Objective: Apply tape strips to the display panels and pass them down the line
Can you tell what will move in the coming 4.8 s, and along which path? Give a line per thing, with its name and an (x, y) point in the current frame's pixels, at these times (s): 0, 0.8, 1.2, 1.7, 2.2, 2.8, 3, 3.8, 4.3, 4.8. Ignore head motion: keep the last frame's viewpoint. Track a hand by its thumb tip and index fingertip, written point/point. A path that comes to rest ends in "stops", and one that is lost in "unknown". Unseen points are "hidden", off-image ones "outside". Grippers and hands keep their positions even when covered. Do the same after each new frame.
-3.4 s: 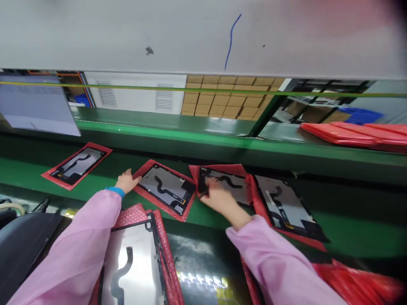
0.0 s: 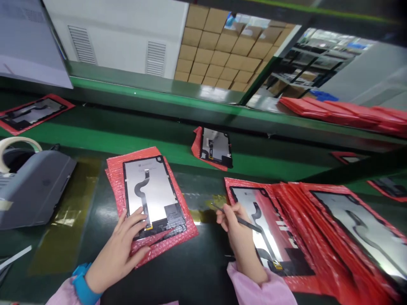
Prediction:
black tweezers: (243, 222) (181, 236) (182, 238) (196, 243) (197, 233) (159, 185) (151, 186) (173, 166) (187, 172) (227, 142)
display panel on red bubble wrap: (153, 197) (153, 197) (153, 197) (153, 197) (153, 197) (153, 197) (153, 197) (153, 197) (159, 193) (204, 146)
white tape strip: hidden hidden hidden hidden (21, 242) (139, 198) (137, 198) (140, 193) (140, 193) hidden
left hand: (143, 241)/(149, 224) (144, 247)/(148, 228) (144, 248)/(151, 230) (105, 247)/(117, 222) (15, 255)/(27, 255) (137, 245)/(149, 226) (130, 227)/(141, 215) (132, 221)/(137, 205) (144, 225)/(149, 206) (144, 226)/(152, 205)
right hand: (223, 204)/(227, 217) (160, 222)/(168, 238) (158, 222)/(166, 237) (183, 231)/(179, 229) (186, 226)/(182, 235) (137, 196)/(157, 188) (133, 194)/(147, 186) (159, 167)/(172, 164) (171, 173)/(187, 173) (211, 136)/(228, 138)

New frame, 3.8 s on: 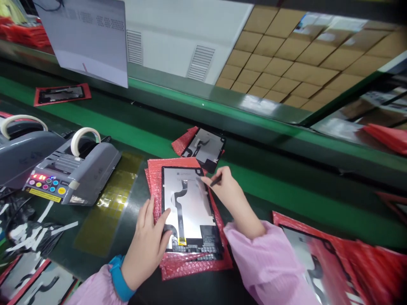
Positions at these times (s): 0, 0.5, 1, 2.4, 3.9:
black tweezers: (216, 180) (236, 194) (290, 169) (215, 262) (277, 178)
display panel on red bubble wrap: hidden hidden (186, 215) (186, 214) (172, 136)
display panel on red bubble wrap: (189, 210) (199, 208) (255, 166) (248, 165) (248, 165)
left hand: (165, 227)/(171, 212) (177, 236)/(185, 217) (175, 236)/(187, 216) (165, 204)/(173, 198) (160, 248)/(171, 242)
right hand: (200, 178)/(214, 179) (218, 191)/(233, 193) (268, 156)/(293, 163) (206, 263)/(201, 275) (269, 167)/(247, 171)

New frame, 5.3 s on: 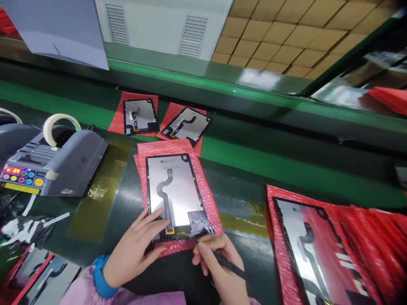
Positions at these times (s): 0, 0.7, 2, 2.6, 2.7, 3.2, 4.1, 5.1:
black tweezers: (224, 261) (206, 255) (224, 250) (180, 188) (176, 188) (202, 159) hidden (278, 250)
display panel on red bubble wrap: (176, 195) (176, 195) (176, 195) (176, 195) (176, 195) (176, 195) hidden (215, 129)
white tape strip: (29, 204) (29, 204) (95, 208) (161, 194) (158, 197) (159, 194) hidden hidden
left hand: (161, 244)/(171, 223) (160, 244)/(170, 227) (94, 236)/(102, 228) (159, 239)/(172, 233) (154, 226)/(164, 215) (153, 219)/(158, 203) (163, 237)/(178, 224) (164, 235)/(178, 224)
right hand: (201, 245)/(208, 256) (185, 238)/(191, 251) (203, 239)/(197, 238) (155, 194)/(178, 187) (153, 194)/(173, 187) (186, 158)/(201, 158) unknown

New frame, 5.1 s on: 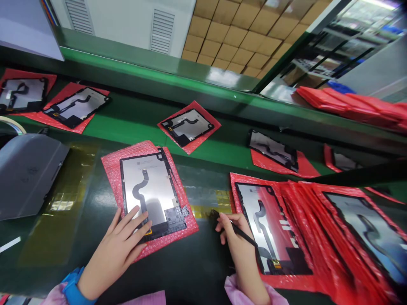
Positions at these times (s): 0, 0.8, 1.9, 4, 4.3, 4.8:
black tweezers: (238, 230) (185, 240) (181, 248) hidden (173, 223) (151, 190)
white tape strip: outside outside outside outside (145, 245) (132, 203)
left hand: (140, 240)/(153, 225) (140, 245)/(148, 234) (142, 246)/(147, 237) outside/(7, 259) (150, 272)/(162, 238) (135, 225)/(140, 206)
right hand: (220, 213)/(223, 220) (168, 228)/(174, 242) (162, 234)/(167, 247) unknown

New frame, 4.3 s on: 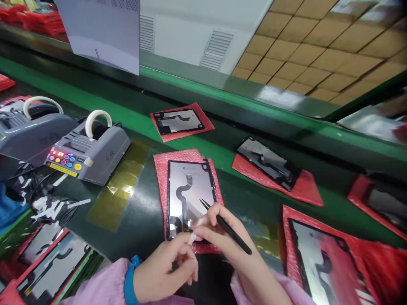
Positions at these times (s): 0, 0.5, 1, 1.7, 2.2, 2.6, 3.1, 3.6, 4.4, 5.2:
black tweezers: (228, 229) (198, 193) (229, 172) (236, 195) (240, 203) (253, 159) (235, 150) (228, 152) hidden (313, 262)
display panel on red bubble wrap: (191, 197) (191, 197) (191, 197) (191, 197) (197, 200) (191, 147) (199, 96) (187, 121) (190, 110) (190, 110)
display panel on red bubble wrap: (269, 164) (269, 164) (269, 164) (269, 164) (269, 164) (269, 164) (223, 136) (217, 134) (215, 125) (203, 173)
white tape strip: (193, 239) (176, 198) (178, 194) hidden hidden hidden hidden hidden hidden hidden
left hand: (198, 264)/(207, 239) (176, 219)/(182, 204) (171, 217)/(180, 203) (174, 217)/(182, 203) (167, 187)/(160, 180) (167, 159)/(163, 150) (183, 100)/(177, 88) (174, 103)/(171, 105) (225, 141)/(224, 145) (208, 177)/(206, 166)
right hand: (198, 225)/(216, 226) (177, 193)/(193, 193) (211, 168)/(226, 171) (219, 191)/(231, 193) (218, 198)/(232, 200) (224, 147)/(244, 146) (238, 160)/(228, 155) (231, 157)/(221, 152) (229, 140)/(222, 134) (308, 236)/(295, 238)

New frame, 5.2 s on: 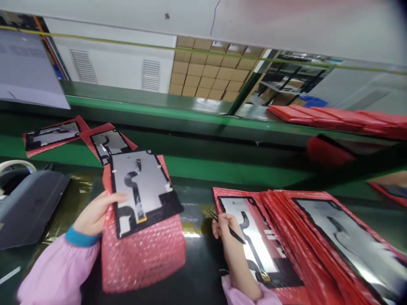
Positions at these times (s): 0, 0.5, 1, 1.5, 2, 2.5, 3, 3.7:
black tweezers: (230, 230) (225, 229) (224, 251) (174, 268) (162, 259) (160, 259) (174, 257) (156, 218)
display panel on red bubble wrap: (144, 190) (142, 212) stops
white tape strip: hidden hidden hidden outside (84, 259) (102, 250) (130, 247) (123, 235)
left hand: (136, 196)/(139, 185) (106, 237)/(98, 217) unknown
right hand: (221, 212)/(221, 216) (211, 214)/(217, 222) (206, 230)/(213, 243) (158, 249)/(164, 264) (144, 246)/(154, 258) (142, 246)/(152, 258) (159, 242)/(162, 245) (134, 225)/(153, 217)

